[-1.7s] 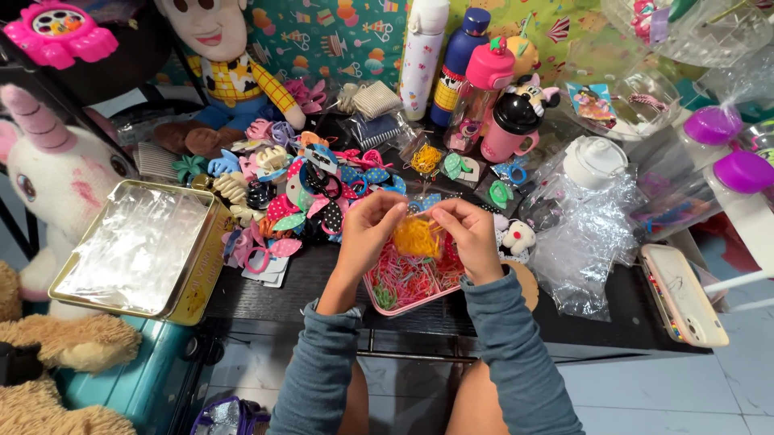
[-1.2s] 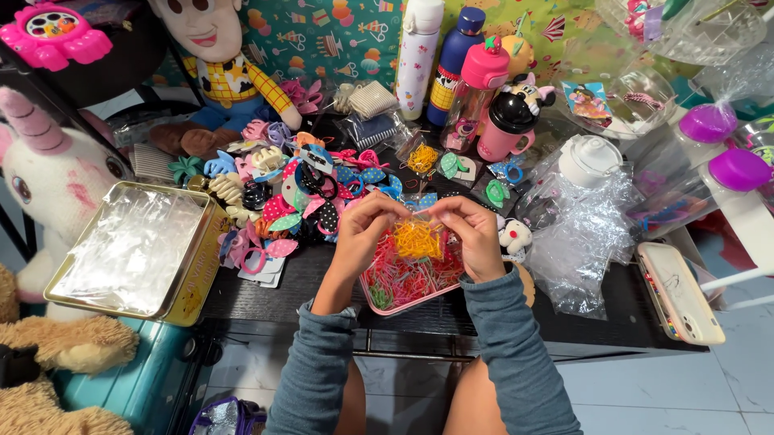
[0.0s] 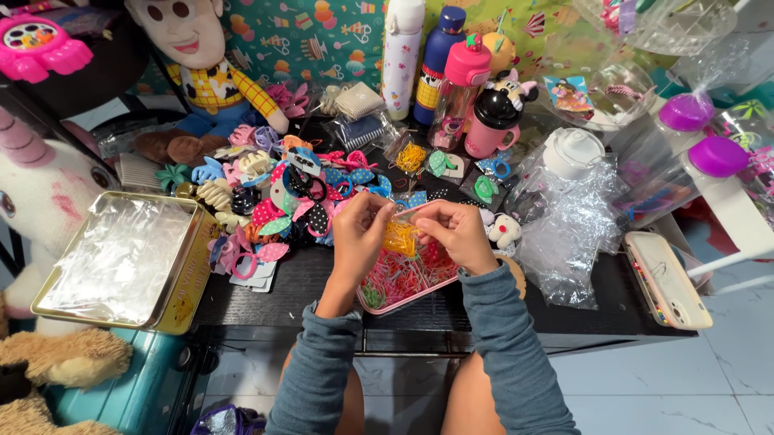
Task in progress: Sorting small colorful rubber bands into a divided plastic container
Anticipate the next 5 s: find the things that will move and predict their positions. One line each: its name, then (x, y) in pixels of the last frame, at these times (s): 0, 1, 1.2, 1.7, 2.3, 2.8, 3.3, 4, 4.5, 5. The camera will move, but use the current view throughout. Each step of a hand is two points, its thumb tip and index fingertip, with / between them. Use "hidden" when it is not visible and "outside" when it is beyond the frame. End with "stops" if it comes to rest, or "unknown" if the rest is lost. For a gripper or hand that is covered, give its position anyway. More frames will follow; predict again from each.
small clear bag of yellow rubber bands: (402, 234) (404, 161) stops
small clear plastic bag: hidden hidden hidden hidden hidden (498, 204) (436, 209) (406, 221) (407, 223) (402, 227)
left hand: (392, 205)/(392, 209) (488, 204)/(488, 185) (527, 235)/(539, 226) (524, 211)/(533, 204) (526, 296)/(535, 258) (505, 193)/(509, 196) (417, 188)/(424, 182) (403, 209)/(403, 207) (408, 204)/(406, 204) (393, 197)/(393, 201)
right hand: (415, 220)/(412, 217) (580, 208)/(564, 203) (592, 221)/(575, 213) (584, 234)/(576, 224) (571, 239)/(557, 235) (569, 235)/(559, 237) (471, 208)/(479, 177) (415, 221)/(410, 202) (416, 216)/(417, 210) (410, 228)/(414, 229)

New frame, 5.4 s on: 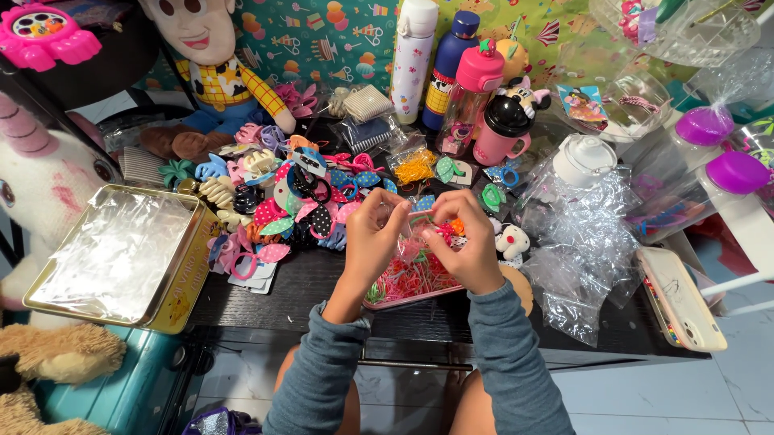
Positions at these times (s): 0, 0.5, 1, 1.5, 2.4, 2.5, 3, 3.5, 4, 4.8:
small clear plastic bag: (412, 233) (410, 232) (411, 236) (406, 226) (409, 238) (408, 238) (406, 227) (356, 214) (343, 217) (361, 219)
left hand: (407, 204)/(408, 206) (400, 201)/(401, 202) (396, 198)/(397, 200) (391, 192)/(390, 207) (395, 193)/(397, 206) (391, 190)/(399, 194) (374, 200)/(389, 171) (314, 186)/(344, 179) (297, 187)/(332, 179) (320, 189)/(356, 184)
right hand: (426, 228)/(438, 227) (427, 228)/(416, 232) (428, 233)/(428, 230) (440, 221)/(420, 211) (427, 235)/(411, 229) (425, 231)/(409, 220) (418, 225)/(413, 193) (419, 239)/(405, 232) (401, 274)/(399, 264) (403, 227)/(401, 226)

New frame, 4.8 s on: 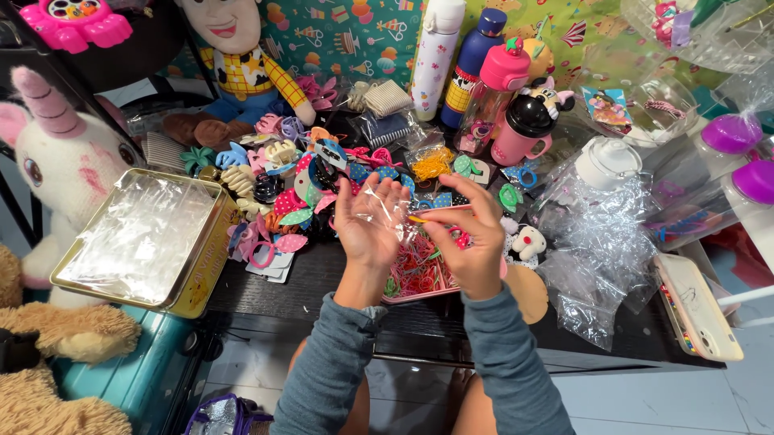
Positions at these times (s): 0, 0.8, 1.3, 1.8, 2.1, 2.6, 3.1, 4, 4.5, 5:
small clear plastic bag: (380, 211) (360, 211) (360, 213) (362, 214) stops
left hand: (341, 180)/(376, 177) (315, 185)/(352, 181) (316, 184)/(351, 180) (319, 184)/(353, 182) (322, 184)/(355, 182) stops
right hand: (426, 221)/(424, 220) (416, 283)/(413, 264) (416, 252)/(421, 247) (461, 228)/(450, 218) (438, 257)/(436, 232) (451, 244)/(445, 240) (447, 238)/(444, 235) (445, 235)/(438, 231) (438, 250)/(438, 241) (438, 243)/(442, 241)

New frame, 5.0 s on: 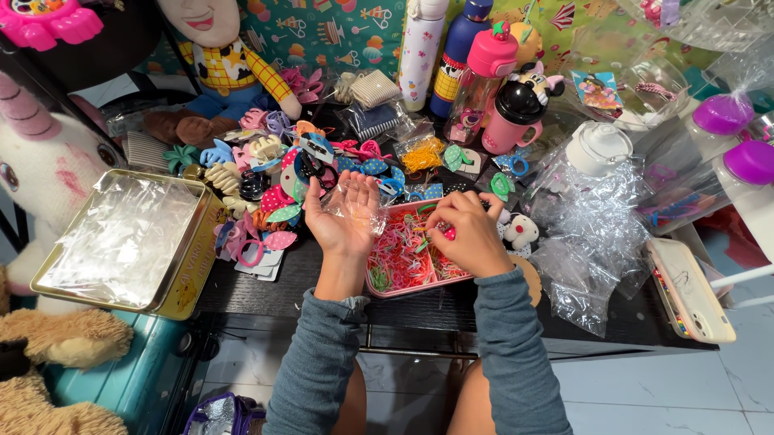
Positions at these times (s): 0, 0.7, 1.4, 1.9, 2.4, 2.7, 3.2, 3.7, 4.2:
small clear plastic bag: (356, 208) (383, 210) (372, 214) (371, 214) (371, 213) (374, 214) (388, 220) (388, 219) (426, 208)
left hand: (313, 179)/(346, 176) (347, 179)/(379, 180) (329, 182)/(363, 180) (328, 181)/(361, 179) (329, 181)/(362, 180) (331, 182)/(364, 180) (353, 185)/(387, 185) (335, 192)/(379, 184) (439, 235)/(394, 146)
right hand: (429, 235)/(433, 232) (403, 216)/(409, 221) (436, 251)/(438, 248) (439, 253)/(431, 255) (436, 253)/(429, 251) (431, 242)/(432, 241) (404, 219)/(398, 211) (412, 226)/(413, 245) (454, 195)/(454, 187)

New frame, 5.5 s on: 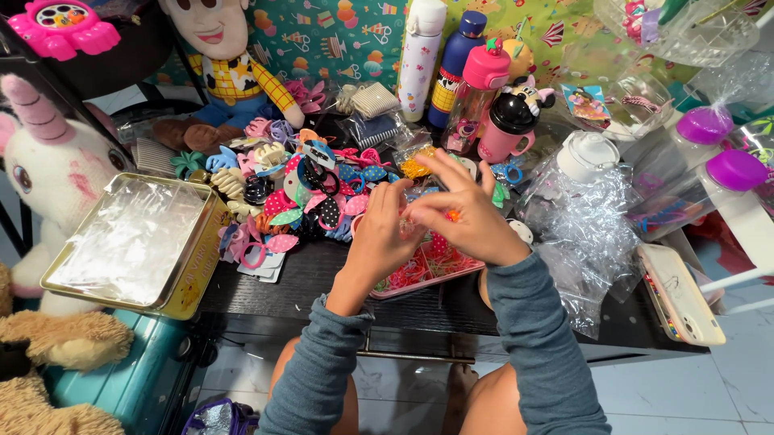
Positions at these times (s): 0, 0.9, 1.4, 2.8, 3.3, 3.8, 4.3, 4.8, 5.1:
small clear plastic bag: (406, 217) (362, 208) (360, 202) (379, 204) (382, 203) (382, 203) (387, 203) (405, 202) (389, 200)
small yellow rubber band: hidden hidden hidden (440, 228) (429, 226) (436, 220) (448, 195) hidden hidden
left hand: (421, 229)/(413, 185) (375, 211)/(350, 178) (374, 210)/(348, 177) (390, 217)/(367, 181) (393, 217)/(372, 181) (392, 218)/(372, 182) (399, 219)/(379, 181) (412, 220)/(393, 180) (400, 218)/(381, 178)
right hand: (410, 211)/(411, 220) (403, 265)/(400, 254) (442, 235)/(427, 218) (444, 232)/(434, 227) (436, 228)/(426, 217) (445, 222)/(430, 213) (452, 191)/(450, 185) (441, 182)/(432, 175) (436, 243)/(427, 219)

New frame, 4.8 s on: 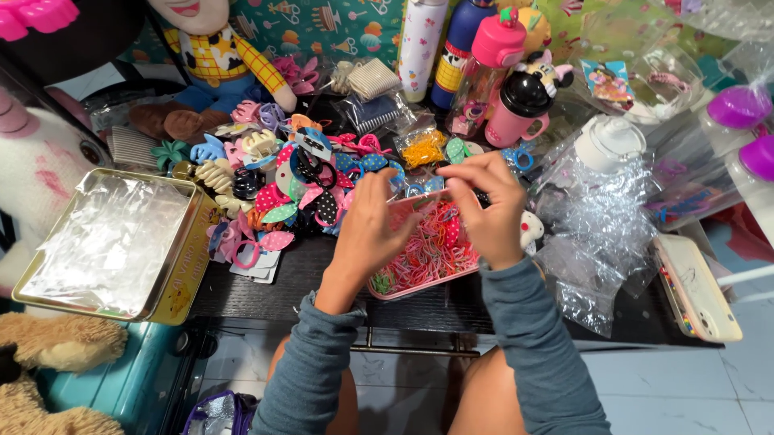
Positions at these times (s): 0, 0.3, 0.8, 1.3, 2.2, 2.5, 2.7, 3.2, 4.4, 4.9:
small clear plastic bag: (410, 197) (392, 195) (391, 195) (392, 196) (393, 197) (392, 197) (392, 197) (410, 200) (394, 199) (414, 200)
small yellow rubber band: hidden hidden hidden hidden hidden hidden hidden hidden (447, 218) (446, 200)
right hand: (451, 177)/(440, 170) (443, 239)/(433, 213) (442, 216)/(430, 208) (459, 214)/(453, 195) (462, 208)/(454, 196) (453, 214)/(448, 195) (454, 217)/(447, 201) (471, 174)/(464, 169) (456, 221)/(451, 217) (454, 194)/(449, 189)

